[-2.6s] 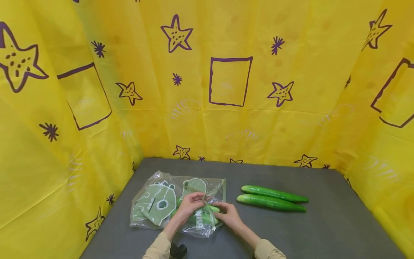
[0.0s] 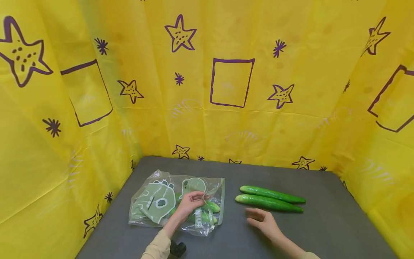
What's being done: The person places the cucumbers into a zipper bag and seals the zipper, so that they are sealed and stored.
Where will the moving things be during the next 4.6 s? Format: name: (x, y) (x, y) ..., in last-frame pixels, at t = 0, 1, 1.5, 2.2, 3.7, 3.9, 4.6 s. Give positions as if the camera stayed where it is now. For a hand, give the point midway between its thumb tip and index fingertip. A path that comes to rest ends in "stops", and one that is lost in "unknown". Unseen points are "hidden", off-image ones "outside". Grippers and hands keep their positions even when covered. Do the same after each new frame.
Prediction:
green cucumber: (269, 204) (269, 204) (269, 204) (267, 204) (267, 203) (267, 203) (270, 193)
right hand: (245, 217) (293, 217) (301, 213) (292, 212) (289, 212) (290, 212) (299, 206)

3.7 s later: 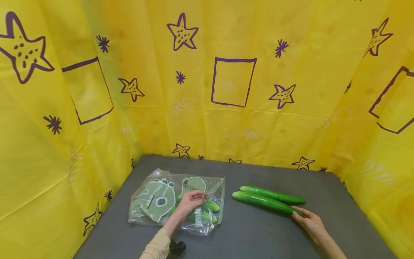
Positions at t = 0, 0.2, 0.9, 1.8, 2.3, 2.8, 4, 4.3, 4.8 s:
green cucumber: (267, 203) (267, 203) (270, 193) (261, 197) (256, 202) (251, 205) (237, 204) (229, 203) (219, 200)
right hand: (289, 213) (289, 212) (299, 206) (287, 206) (282, 209) (277, 210) (259, 209) (251, 208) (240, 207)

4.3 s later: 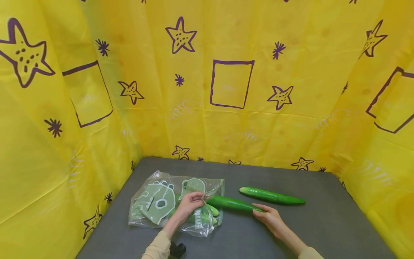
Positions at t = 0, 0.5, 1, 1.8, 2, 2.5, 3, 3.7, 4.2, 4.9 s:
green cucumber: (229, 204) (218, 201) (210, 200) (202, 196) (200, 196) (197, 193) stops
right hand: (251, 209) (239, 207) (229, 206) (217, 204) (215, 203) (212, 203) (212, 203) (214, 203) (220, 203) (231, 209)

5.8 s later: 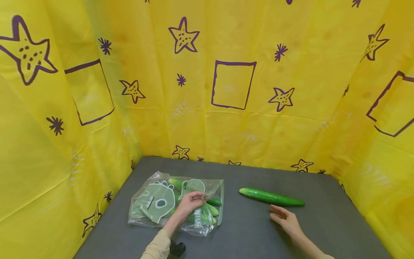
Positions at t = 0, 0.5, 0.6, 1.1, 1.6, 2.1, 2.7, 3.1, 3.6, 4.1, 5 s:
green cucumber: (272, 198) (272, 198) (272, 198) (272, 198) (272, 198) (272, 199) (271, 200) (271, 199) (273, 195) (277, 186) (276, 186)
right hand: (270, 212) (293, 213) (297, 212) (304, 206) (301, 203) (294, 210) (291, 212) (292, 213) (294, 210) (302, 202) (304, 200)

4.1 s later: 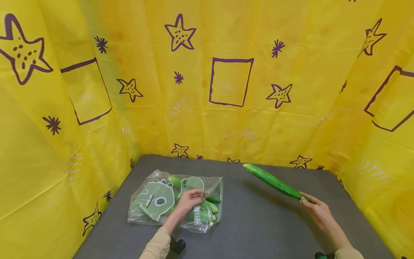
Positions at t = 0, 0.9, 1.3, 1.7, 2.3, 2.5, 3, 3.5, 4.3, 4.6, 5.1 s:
green cucumber: (276, 183) (274, 182) (263, 193) (256, 199) (250, 200) (247, 200) (238, 198) (229, 196) (214, 191) (213, 190) (208, 188)
right hand: (301, 198) (303, 196) (290, 201) (279, 205) (273, 206) (269, 205) (259, 204) (249, 202) (234, 197) (231, 196) (225, 195)

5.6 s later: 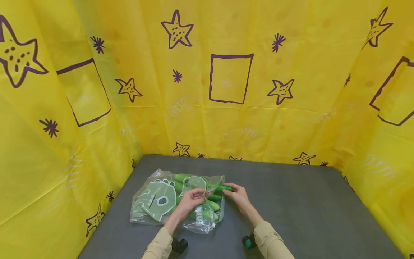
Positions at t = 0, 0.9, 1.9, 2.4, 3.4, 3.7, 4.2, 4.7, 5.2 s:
clear zipper bag with green cartoon print: (178, 200) (178, 200) (178, 201) (179, 203) (179, 201) (182, 199) (204, 188) (231, 169) (245, 165)
left hand: (204, 198) (205, 198) (207, 200) (210, 202) (221, 179) (218, 169) (230, 152) (232, 129) (221, 122)
right hand: (221, 189) (213, 187) (222, 195) (226, 205) (234, 227) (234, 229) (241, 217) (277, 180) (297, 152)

